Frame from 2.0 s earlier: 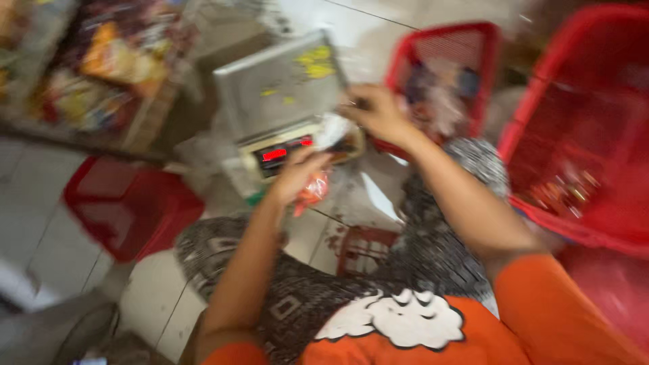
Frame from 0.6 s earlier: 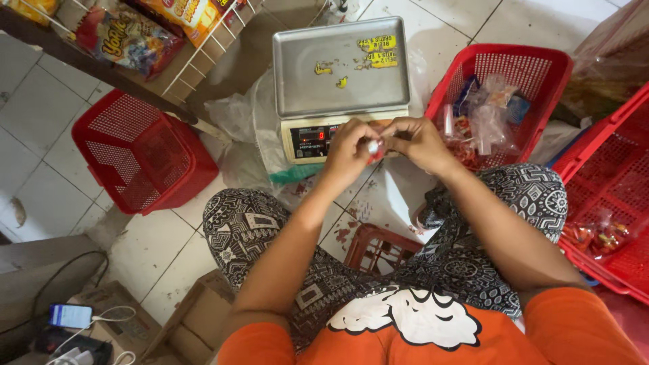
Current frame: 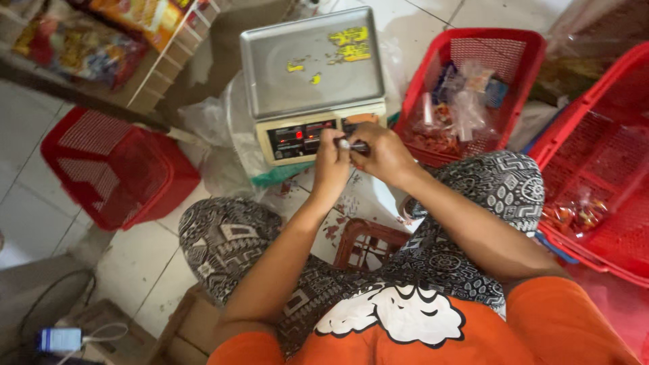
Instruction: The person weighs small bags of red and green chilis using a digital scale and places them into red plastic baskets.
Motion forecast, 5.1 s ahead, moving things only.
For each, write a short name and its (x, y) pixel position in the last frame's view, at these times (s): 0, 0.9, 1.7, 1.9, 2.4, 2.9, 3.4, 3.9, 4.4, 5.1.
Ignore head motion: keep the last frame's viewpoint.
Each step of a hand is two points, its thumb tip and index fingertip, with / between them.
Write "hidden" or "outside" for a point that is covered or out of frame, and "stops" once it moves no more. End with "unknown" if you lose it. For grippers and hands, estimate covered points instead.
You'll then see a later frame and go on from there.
small clear bag of chilis: (355, 150) (365, 162) (372, 152) (360, 148) (368, 156) (375, 159) (397, 172) (413, 124) (392, 143) (420, 144)
left hand: (344, 139)/(341, 134) (347, 138)/(349, 133) (354, 140)/(354, 130) (348, 139)/(350, 124) (344, 141)/(347, 132) (363, 136)/(363, 132) (400, 142)/(404, 135) (452, 119)/(457, 102) (414, 76)/(421, 88) (413, 74)/(417, 79)
right hand: (352, 155)/(352, 141) (360, 144)/(357, 136) (364, 133)/(365, 125) (360, 133)/(364, 129) (368, 141)/(363, 134) (381, 147)/(385, 137) (395, 149)/(399, 131) (397, 114)/(401, 105) (401, 105)/(394, 89) (439, 106)/(422, 106)

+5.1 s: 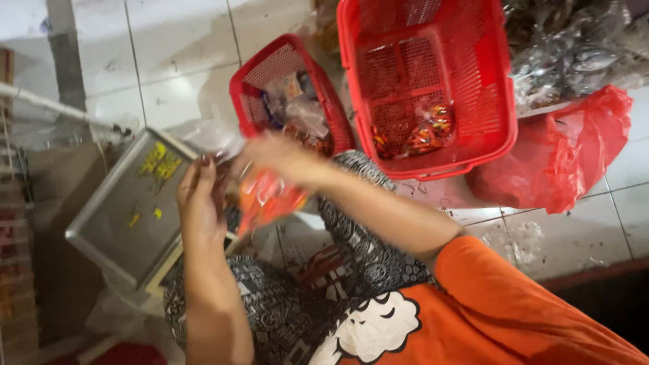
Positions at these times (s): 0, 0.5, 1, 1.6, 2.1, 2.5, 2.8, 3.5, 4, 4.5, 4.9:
small clear bag of chilis: (266, 195) (371, 140) stops
small clear bag of chilis: hidden hidden hidden (290, 123) (152, 177) (171, 204) (171, 206) (170, 199) (234, 190) (259, 203) (233, 225)
left hand: (207, 160)/(217, 155) (234, 160)/(239, 156) (266, 186)/(252, 171) (243, 183)/(225, 172) (186, 202)/(143, 199) (207, 220)/(182, 215) (234, 234)/(185, 217) (193, 228)/(192, 225) (219, 181)/(217, 183) (267, 174)/(267, 171) (240, 192)/(236, 190)
right hand: (248, 162)/(239, 170) (435, 40)/(435, 11) (307, 141)/(307, 140) (281, 111)/(288, 113) (175, 183)/(184, 176) (243, 198)/(244, 191) (240, 202)/(243, 194) (244, 212)/(230, 191) (241, 199)/(229, 176) (235, 153)/(232, 148) (228, 201)/(194, 189)

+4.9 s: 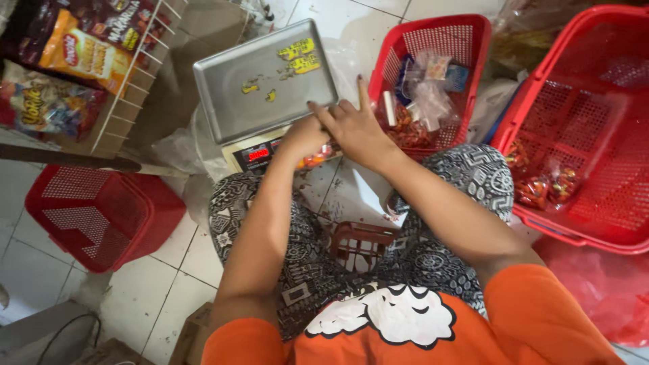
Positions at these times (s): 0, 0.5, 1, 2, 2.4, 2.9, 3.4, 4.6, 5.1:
small clear bag of chilis: (316, 156) (338, 129) (379, 52) (371, 94) (357, 97) (372, 118) (371, 113) (359, 106) (362, 104)
left hand: (335, 132)/(331, 129) (352, 117)/(349, 107) (344, 63)/(344, 54) (363, 80)/(358, 76) (353, 81)/(350, 73) (370, 98)/(367, 81) (365, 81)/(362, 81) (356, 90)/(361, 77) (361, 94)/(366, 80)
right hand: (334, 132)/(315, 102) (369, 83)/(368, 94) (375, 95)/(366, 89) (375, 87)/(373, 79) (368, 96)/(363, 82) (380, 89)/(380, 81) (375, 90)/(381, 89) (377, 99)/(370, 85) (376, 85)/(384, 78)

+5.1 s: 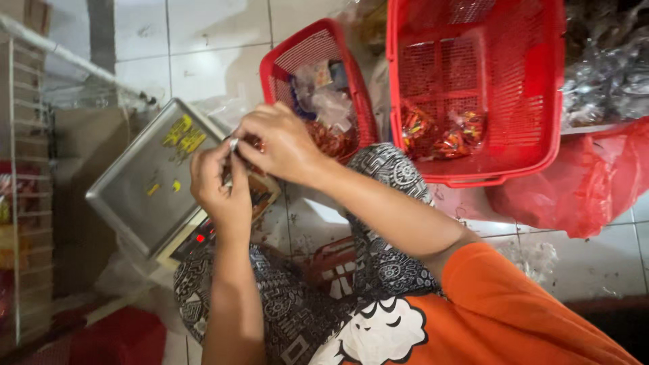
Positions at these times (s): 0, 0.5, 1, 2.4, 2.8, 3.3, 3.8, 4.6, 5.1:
small clear bag of chilis: (249, 152) (239, 157) (270, 180) (258, 148) (290, 173) (414, 55) (477, 90) stops
small clear bag of chilis: hidden hidden hidden hidden hidden hidden hidden (315, 127) (257, 131)
left hand: (234, 152)/(228, 141) (230, 151)/(227, 137) (227, 151)/(225, 150) (254, 148)/(232, 139) (287, 158)/(286, 141) (316, 157)/(310, 133) (298, 143)/(287, 126) (281, 165)/(267, 151) (243, 156)/(213, 139)
right hand: (239, 141)/(241, 132) (234, 140)/(248, 131) (246, 155)/(243, 148) (258, 152)/(256, 143) (281, 124)/(276, 129) (496, 30)/(497, 15) (296, 88)/(293, 88) (327, 158)/(328, 154) (245, 111)/(242, 110)

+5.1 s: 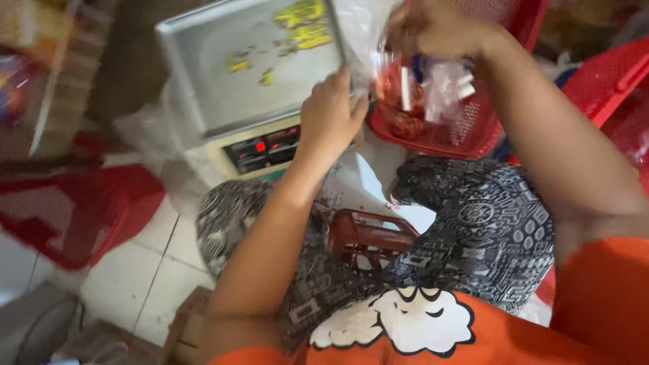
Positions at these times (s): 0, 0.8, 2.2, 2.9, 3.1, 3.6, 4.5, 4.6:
small clear bag of chilis: (389, 79) (288, 91) (410, 142) (358, 162) (369, 158) (380, 105) (389, 117) (386, 125)
left hand: (366, 98)/(348, 62) (309, 122)/(295, 108) (430, 101)/(425, 112) (390, 127)/(380, 125) (386, 139)/(381, 139) (388, 111)/(384, 99) (386, 85)/(384, 79) (382, 80)/(377, 74)
right hand: (394, 50)/(389, 48) (346, 127)/(335, 108) (433, 96)/(434, 61) (409, 133)/(408, 122) (415, 133)/(412, 135) (418, 67)/(417, 79) (401, 92)/(401, 87) (400, 97)/(399, 92)

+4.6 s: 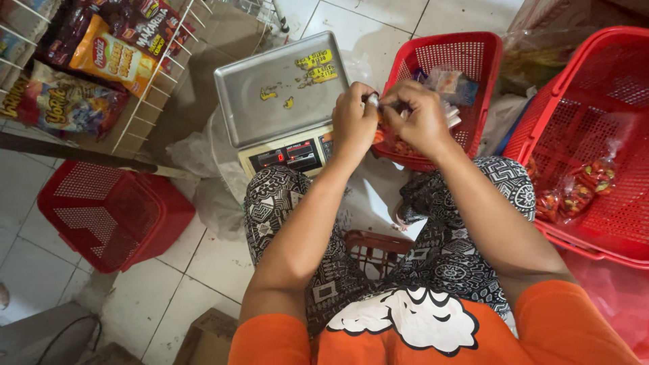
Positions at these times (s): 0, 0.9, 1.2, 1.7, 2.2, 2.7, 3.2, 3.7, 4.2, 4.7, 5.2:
left hand: (374, 99)/(371, 94) (371, 111)/(370, 102) (373, 122)/(370, 109) (368, 109)/(367, 110) (374, 113)/(374, 106) (372, 109)/(371, 102) (380, 114)/(382, 93) (377, 107)/(381, 102) (370, 99)/(370, 96) (369, 105)/(370, 100) (377, 110)/(383, 91)
right hand: (387, 108)/(386, 103) (384, 113)/(384, 103) (384, 115)/(381, 104) (382, 111)/(383, 110) (388, 112)/(385, 105) (382, 112)/(378, 104) (391, 101)/(398, 97) (387, 108)/(395, 104) (378, 109)/(384, 104) (373, 107)/(372, 95) (396, 84)/(399, 88)

